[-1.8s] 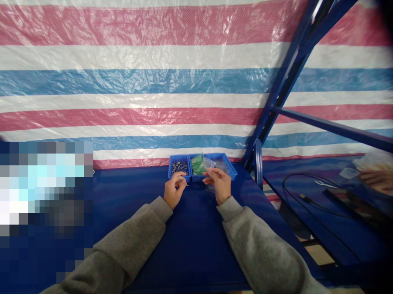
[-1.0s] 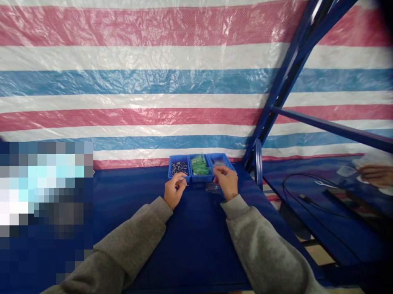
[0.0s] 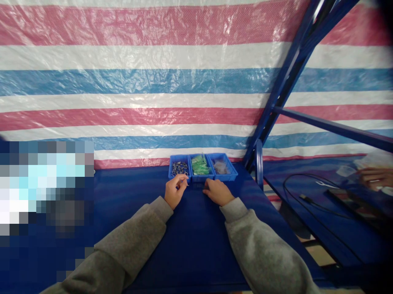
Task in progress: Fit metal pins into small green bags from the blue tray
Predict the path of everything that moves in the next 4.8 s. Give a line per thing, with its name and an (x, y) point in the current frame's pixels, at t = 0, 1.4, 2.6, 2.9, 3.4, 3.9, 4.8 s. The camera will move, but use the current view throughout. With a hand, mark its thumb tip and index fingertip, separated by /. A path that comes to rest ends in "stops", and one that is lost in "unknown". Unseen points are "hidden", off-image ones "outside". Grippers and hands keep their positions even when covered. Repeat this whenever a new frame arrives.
small clear plastic bag: (206, 186) (199, 183) (192, 183) (192, 183) (194, 186) (193, 185) (191, 182)
right hand: (205, 191)/(207, 187) (204, 181)/(199, 181) (195, 183)/(194, 184) (196, 182)/(194, 181) (196, 184)/(196, 186) (194, 183)/(194, 185) (196, 183)/(191, 182)

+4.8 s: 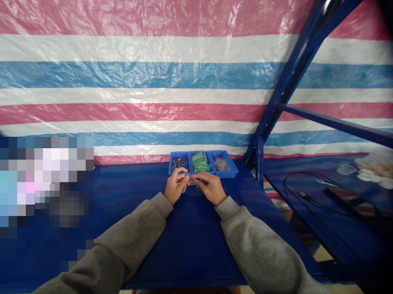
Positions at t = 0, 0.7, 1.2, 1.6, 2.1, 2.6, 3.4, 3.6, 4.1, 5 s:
left hand: (188, 178)/(187, 173) (191, 180)/(192, 179) (190, 180)/(190, 175) (188, 181)/(192, 177) (189, 178)/(191, 177) (189, 178)/(191, 174) (188, 178)/(187, 175) (187, 178)/(190, 175) (189, 178)/(191, 177) (190, 179)/(190, 174)
right hand: (196, 179)/(191, 179) (196, 178)/(195, 180) (197, 178)/(195, 178) (197, 179)/(194, 177) (197, 177)/(194, 177) (197, 176)/(196, 179) (198, 176)/(196, 174) (200, 176)/(195, 174) (196, 178)/(196, 178) (198, 177)/(196, 171)

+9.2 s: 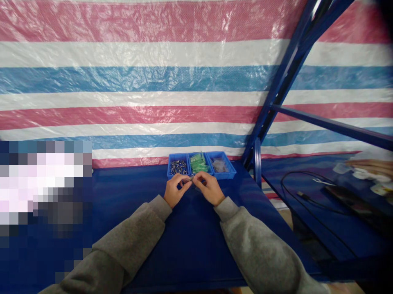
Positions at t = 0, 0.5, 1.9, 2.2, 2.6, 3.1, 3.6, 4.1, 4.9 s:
left hand: (191, 183)/(191, 180) (188, 182)/(192, 179) (190, 183)/(188, 187) (189, 181)/(189, 176) (186, 179)/(186, 173) (189, 183)/(192, 178) (189, 182)/(191, 180) (188, 181)/(189, 181) (184, 181)/(187, 175)
right hand: (194, 180)/(195, 183) (196, 178)/(196, 175) (194, 181)/(194, 183) (193, 181)/(194, 183) (192, 182)/(192, 184) (195, 178)/(196, 181) (195, 178)/(195, 183) (193, 180)/(193, 181) (195, 178)/(196, 183)

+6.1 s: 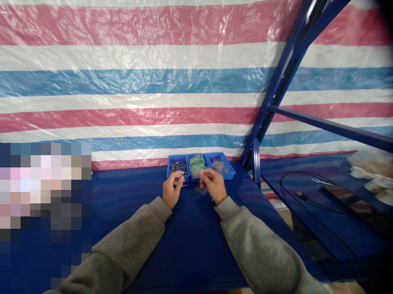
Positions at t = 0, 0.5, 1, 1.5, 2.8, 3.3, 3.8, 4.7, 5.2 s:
small clear plastic bag: (197, 171) (212, 196) (212, 196) (206, 194) (193, 185) (191, 181) stops
left hand: (183, 180)/(184, 174) (184, 181)/(186, 179) (184, 180)/(186, 179) (185, 181)/(187, 180) (190, 183)/(191, 183) (187, 181)/(189, 184) (189, 184)/(188, 192) (191, 182)/(192, 182) (189, 182)/(190, 182)
right hand: (201, 174)/(201, 175) (211, 169)/(211, 168) (212, 200)/(211, 192) (210, 196)/(207, 193) (195, 185)/(195, 188) (195, 180)/(195, 184) (194, 182)/(194, 185) (196, 178)/(197, 184) (195, 182)/(193, 183)

